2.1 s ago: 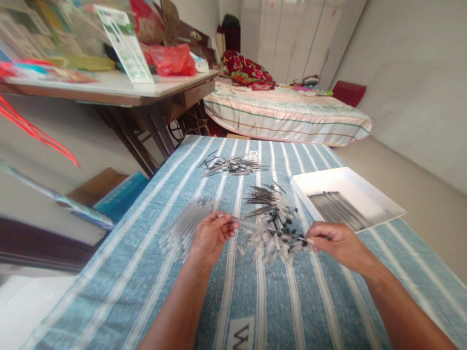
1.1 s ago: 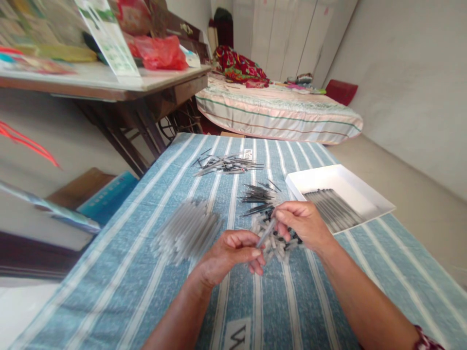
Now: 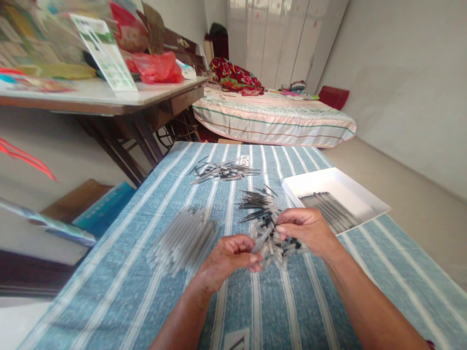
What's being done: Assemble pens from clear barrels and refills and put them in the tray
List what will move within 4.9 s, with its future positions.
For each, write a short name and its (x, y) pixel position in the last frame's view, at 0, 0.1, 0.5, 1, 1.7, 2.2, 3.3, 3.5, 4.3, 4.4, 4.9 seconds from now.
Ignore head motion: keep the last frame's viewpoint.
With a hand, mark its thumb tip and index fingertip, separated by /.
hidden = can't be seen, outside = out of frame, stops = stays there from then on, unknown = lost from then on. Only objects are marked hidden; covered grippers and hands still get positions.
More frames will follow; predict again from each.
clear pen barrel: (259, 244) (260, 244) (261, 247) (262, 248) (263, 251) (267, 253) (271, 255) stops
left hand: (261, 258)/(259, 257) (261, 259)/(259, 258) (264, 262)/(261, 261) (265, 263)/(261, 262) (264, 268)/(260, 266) (267, 272)/(260, 267) (273, 269)/(266, 265) (274, 269)/(266, 264) (277, 271)/(269, 263) (277, 272)/(268, 265) (275, 267)/(266, 262)
right hand: (276, 230)/(278, 227) (278, 227)/(277, 226) (278, 228)/(276, 229) (279, 232)/(276, 233) (278, 236)/(276, 238) (279, 241)/(285, 249) (281, 238)/(289, 248) (283, 235)/(292, 251) stops

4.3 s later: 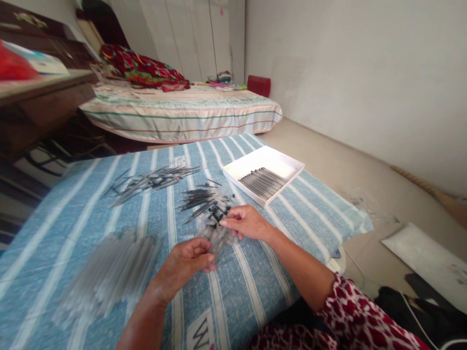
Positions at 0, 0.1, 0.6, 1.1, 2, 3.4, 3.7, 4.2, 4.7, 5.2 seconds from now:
clear pen barrel: (217, 244) (217, 245) (215, 242) (208, 247) (196, 241) (169, 239) (165, 239) (158, 242) (162, 239) (169, 234)
clear pen cap: hidden hidden hidden hidden hidden hidden (218, 225) (201, 234) (197, 233) (200, 227)
left hand: (219, 255)/(213, 253) (220, 257)/(213, 255) (217, 254)/(210, 254) (208, 259)/(203, 258) (200, 249)/(200, 255) (177, 236)/(177, 243) (177, 235)/(174, 236) (166, 236)/(160, 239) (175, 235)/(170, 235) (180, 235)/(180, 230)
right hand: (217, 223)/(229, 229) (218, 222)/(233, 231) (217, 222)/(231, 231) (213, 223)/(228, 234) (202, 223)/(217, 230) (225, 231)/(229, 231) (219, 228)/(219, 229) (204, 236)/(208, 233) (197, 238)/(202, 234) (200, 231)/(202, 230)

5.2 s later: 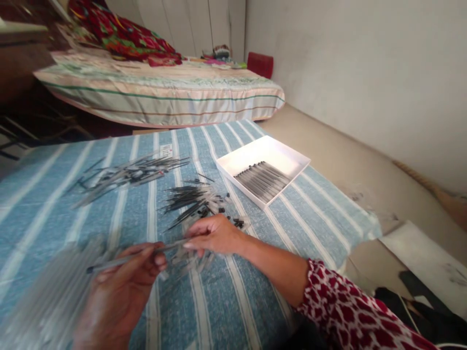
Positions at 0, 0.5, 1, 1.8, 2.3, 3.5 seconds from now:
clear pen barrel: (139, 256) (137, 262) (139, 262) (139, 267) (143, 265) (271, 169)
clear pen cap: (182, 243) (181, 247) (182, 247) (179, 253) (185, 255) (284, 175)
left hand: (156, 252)/(155, 247) (163, 251)/(163, 250) (165, 248)/(166, 255) (166, 256)/(163, 263) (163, 255)/(161, 265) (173, 254)/(177, 256)
right hand: (181, 252)/(186, 245) (179, 251)/(187, 248) (183, 251)/(189, 249) (182, 257)/(189, 255) (177, 265)/(182, 265) (281, 173)/(280, 176)

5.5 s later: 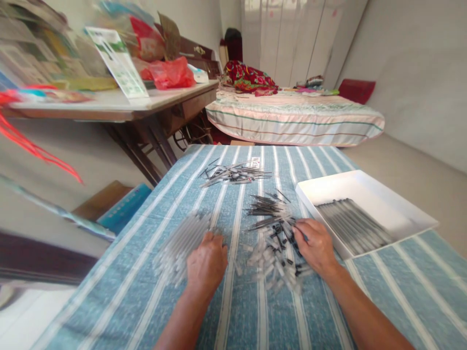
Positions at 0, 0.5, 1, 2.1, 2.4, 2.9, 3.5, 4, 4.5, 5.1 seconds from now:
clear pen barrel: hidden (230, 246) (239, 249) (253, 253) (254, 255) (253, 256) (251, 254) (251, 254) (252, 255) (254, 258)
pen refill with black plug: hidden hidden hidden hidden hidden hidden hidden (285, 229) (282, 232) (279, 238)
left hand: (223, 246)/(222, 248) (228, 246)/(227, 251) (243, 246)/(242, 240) (261, 253)/(263, 246) (261, 254)/(264, 249) (261, 256)/(265, 258) (257, 254)/(260, 260) (259, 254)/(260, 261) (260, 257)/(261, 265) (259, 262)/(259, 274)
right hand: (296, 229)/(293, 229) (290, 231)/(289, 231) (287, 234)/(286, 234) (289, 232)/(284, 236) (281, 232)/(278, 235) (282, 223)/(280, 226) (278, 221)/(278, 223) (286, 233)/(290, 237) (286, 235)/(289, 239) (279, 243)/(285, 246)

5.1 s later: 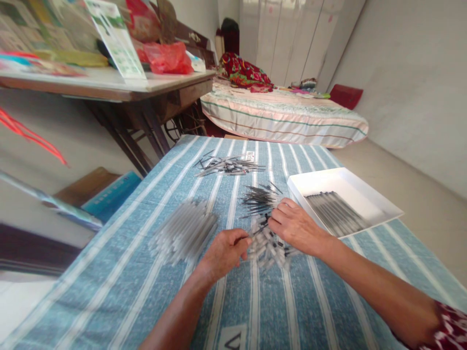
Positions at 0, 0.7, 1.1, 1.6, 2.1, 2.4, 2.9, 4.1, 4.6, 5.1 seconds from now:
clear pen barrel: (248, 238) (246, 229) (250, 232) (252, 233) (256, 237) (256, 238) (256, 238) (258, 243) stops
pen refill with black plug: (271, 222) (290, 209) (273, 213) (271, 219) (264, 228) (264, 229) (262, 230) (262, 236) stops
left hand: (252, 241)/(252, 252) (250, 229)/(253, 229) (255, 232)/(257, 235) (256, 235)/(258, 239) (259, 241)/(260, 245) (260, 241)/(261, 245) (260, 241)/(260, 245) (261, 246)/(262, 254) stops
right hand: (271, 225)/(276, 229) (289, 210)/(284, 212) (276, 216)/(275, 222) (271, 219)/(270, 221) (266, 232)/(267, 228) (266, 233)/(267, 228) (264, 235)/(265, 231) (262, 236)/(268, 250) (262, 237)/(267, 247) (262, 236)/(270, 250)

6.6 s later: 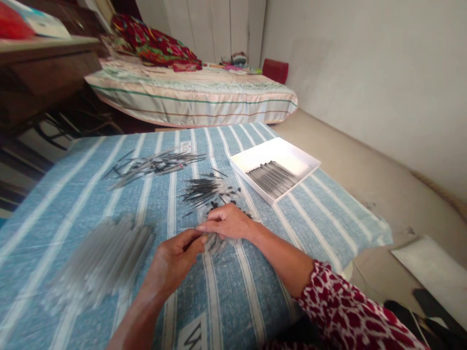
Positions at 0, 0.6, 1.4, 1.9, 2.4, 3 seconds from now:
clear pen barrel: (203, 237) (201, 234) (192, 239) (174, 238) (160, 239) (145, 238)
pen refill with black plug: hidden hidden hidden (174, 238) (160, 239) (145, 238)
clear pen cap: hidden hidden hidden hidden (213, 228) (203, 233)
left hand: (207, 238)/(209, 235) (204, 239)/(206, 231) (196, 241)/(197, 243) (180, 232)/(179, 238) (164, 229)/(165, 235) (146, 231)/(148, 231)
right hand: (196, 232)/(217, 235) (197, 225)/(220, 229) (217, 205)/(232, 218) (214, 225)/(220, 228) (216, 228)/(219, 232) (206, 237)/(209, 237)

